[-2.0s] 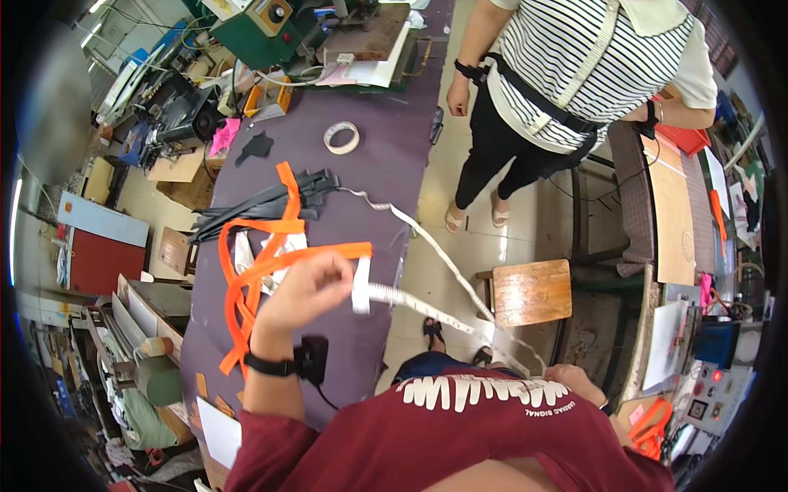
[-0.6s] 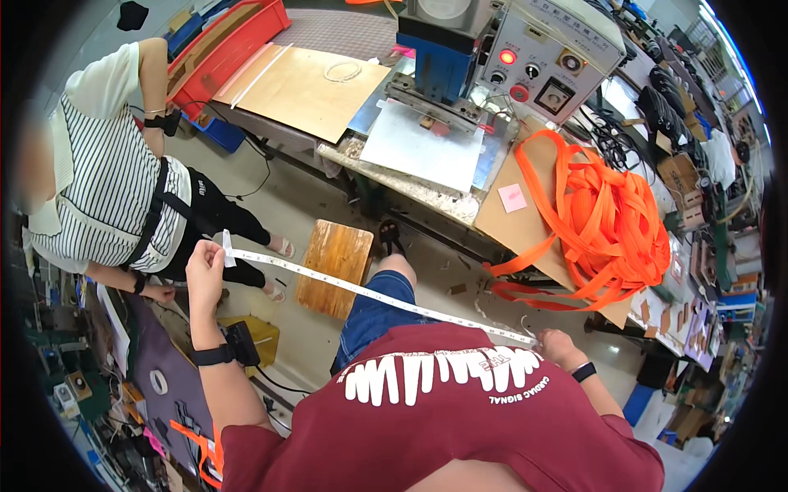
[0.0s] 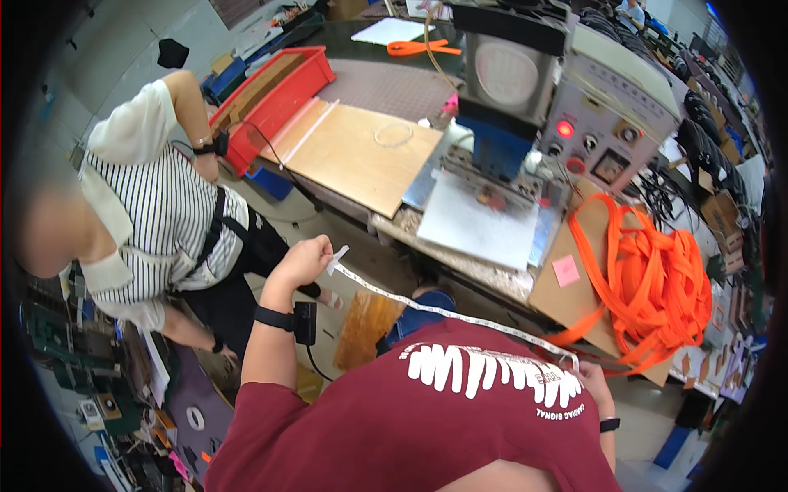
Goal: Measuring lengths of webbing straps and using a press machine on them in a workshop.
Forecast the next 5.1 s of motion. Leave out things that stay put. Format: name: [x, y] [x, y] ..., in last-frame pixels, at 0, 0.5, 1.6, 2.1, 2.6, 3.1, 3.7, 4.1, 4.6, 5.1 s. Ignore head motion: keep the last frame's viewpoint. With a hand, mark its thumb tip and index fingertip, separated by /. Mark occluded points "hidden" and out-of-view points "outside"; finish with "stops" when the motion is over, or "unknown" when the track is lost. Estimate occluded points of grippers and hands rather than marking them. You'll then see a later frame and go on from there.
white measuring tape: [453, 315] [420, 247] [390, 239] [390, 240] [379, 242] [429, 204] [373, 203] [367, 162] [440, 184] [433, 185]
left hand: [327, 256]/[324, 252] [371, 176]/[370, 171] [366, 179]/[367, 177] [368, 181]/[369, 179] [365, 220]/[366, 216] [294, 136]/[294, 136] [261, 150]/[262, 151] [254, 109]/[253, 109] [285, 115]/[284, 116] [315, 154]/[321, 133]
right hand: [568, 377]/[567, 375] [511, 383]/[511, 384] [503, 214]/[522, 210] [509, 224]/[527, 211] [378, 257]/[387, 234] [532, 271]/[534, 277] [532, 277]/[536, 280] [541, 266]/[545, 270] [514, 231]/[525, 236] [507, 226]/[522, 228]

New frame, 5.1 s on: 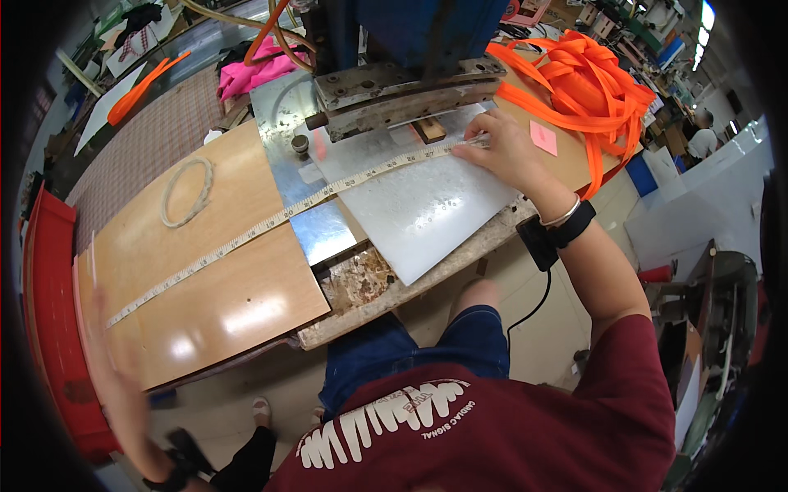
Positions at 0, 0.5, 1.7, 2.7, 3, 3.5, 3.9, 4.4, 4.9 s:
white measuring tape: [302, 205] [293, 215] [300, 187] [303, 187] [314, 207] [289, 202] [271, 279] [267, 261] [292, 267]
short strip of white adhesive tape: hidden hidden hidden hidden hidden [453, 128] [558, 147] [552, 167] [552, 167]
left hand: [123, 345]/[97, 304] [201, 325]/[174, 272] [179, 320]/[154, 264] [189, 322]/[171, 259] [190, 321]/[172, 258] [193, 317]/[172, 258] [187, 313]/[172, 256] [196, 307]/[173, 255] [200, 308]/[176, 256]
right hand: [460, 150]/[476, 137] [472, 159]/[469, 141] [458, 170]/[453, 143] [483, 154]/[475, 131] [457, 195]/[447, 161] [467, 133]/[468, 124] [563, 156]/[563, 152] [473, 307]/[467, 288] [474, 316]/[457, 293]

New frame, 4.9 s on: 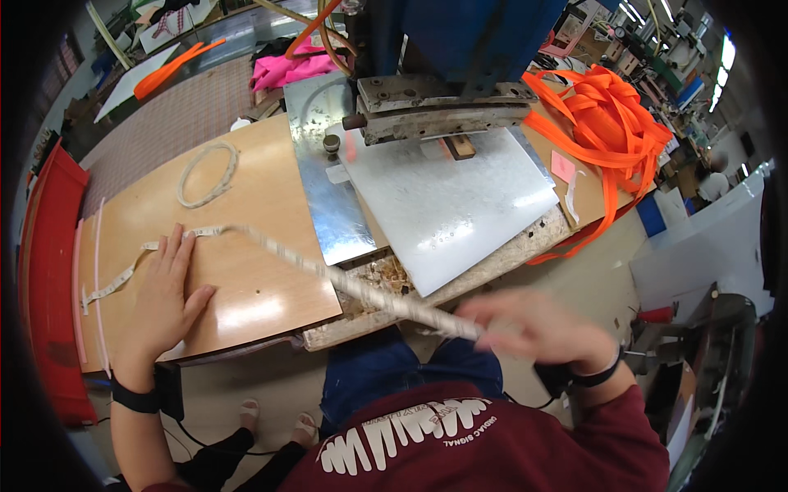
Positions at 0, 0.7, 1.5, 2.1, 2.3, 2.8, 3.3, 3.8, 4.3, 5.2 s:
white measuring tape: [308, 264] [298, 259] [289, 253] [289, 250] [284, 240] [323, 259] [326, 189] [338, 182] stops
right hand: [485, 334]/[470, 310] [400, 202]/[424, 155] [376, 189]/[417, 137] [433, 271]/[464, 235] [408, 354]/[417, 332] [546, 294]/[546, 302] [517, 154]/[525, 157] [508, 150]/[517, 152] stops

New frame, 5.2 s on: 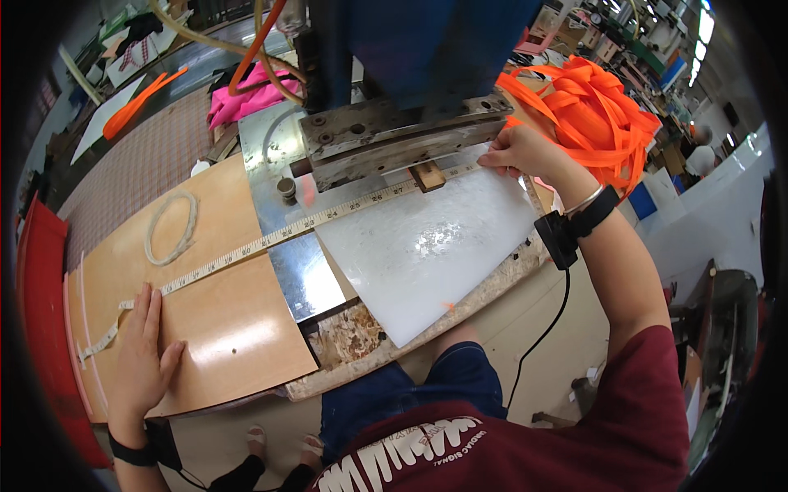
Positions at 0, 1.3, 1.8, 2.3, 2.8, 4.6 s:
left hand: [173, 350]/[153, 293] [172, 350]/[149, 297] [162, 356]/[140, 305] [159, 360]/[138, 311] [311, 396]/[297, 323] [402, 286]/[384, 213]
right hand: [481, 161]/[496, 166] [485, 161]/[496, 162] [483, 161]/[498, 157] [487, 164]/[499, 160] [485, 162]/[494, 156] [495, 172]/[491, 158]

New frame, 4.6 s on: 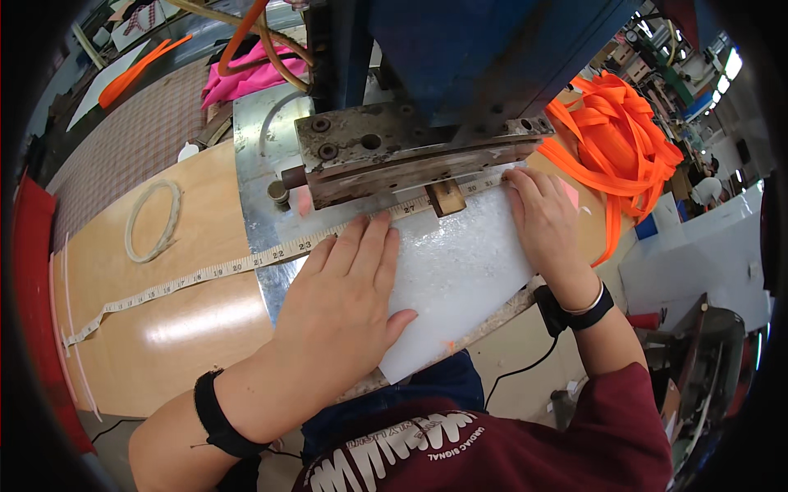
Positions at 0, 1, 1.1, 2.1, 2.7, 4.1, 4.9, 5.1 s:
white measuring tape: [289, 250] [273, 251] [273, 252] [238, 268] [199, 280] [167, 275] [148, 292] [149, 293]
left hand: [401, 315]/[391, 234] [405, 307]/[389, 232] [406, 307]/[389, 232] [335, 325]/[308, 249] [208, 353]/[167, 300] [90, 331]/[75, 333] [84, 330]/[70, 334] [85, 331]/[68, 334]
right hand: [515, 192]/[514, 176] [537, 202]/[538, 171] [531, 208]/[533, 175] [477, 217]/[482, 187] [494, 205]/[494, 177] unknown

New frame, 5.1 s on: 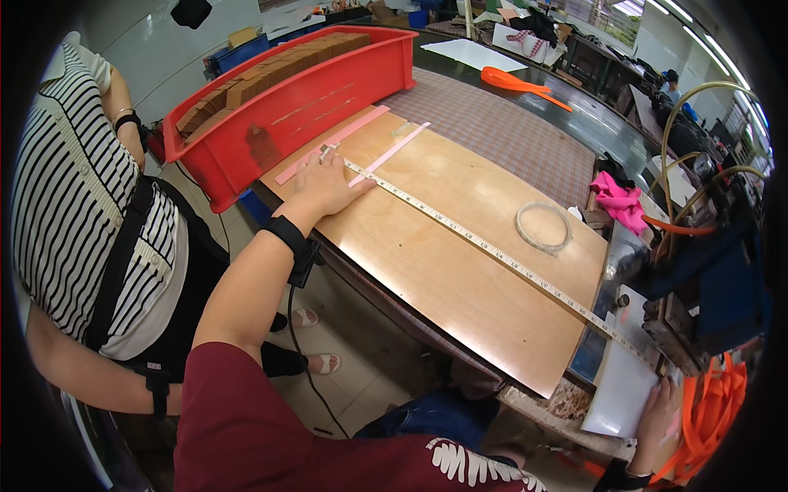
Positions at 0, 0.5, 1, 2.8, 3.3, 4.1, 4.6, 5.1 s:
white measuring tape: [492, 250] [503, 257] [564, 304] [567, 321] [566, 320] [561, 317] [556, 308] [492, 254]
left hand: [372, 183]/[336, 157] [365, 182]/[330, 155] [324, 159]/[312, 152] unknown

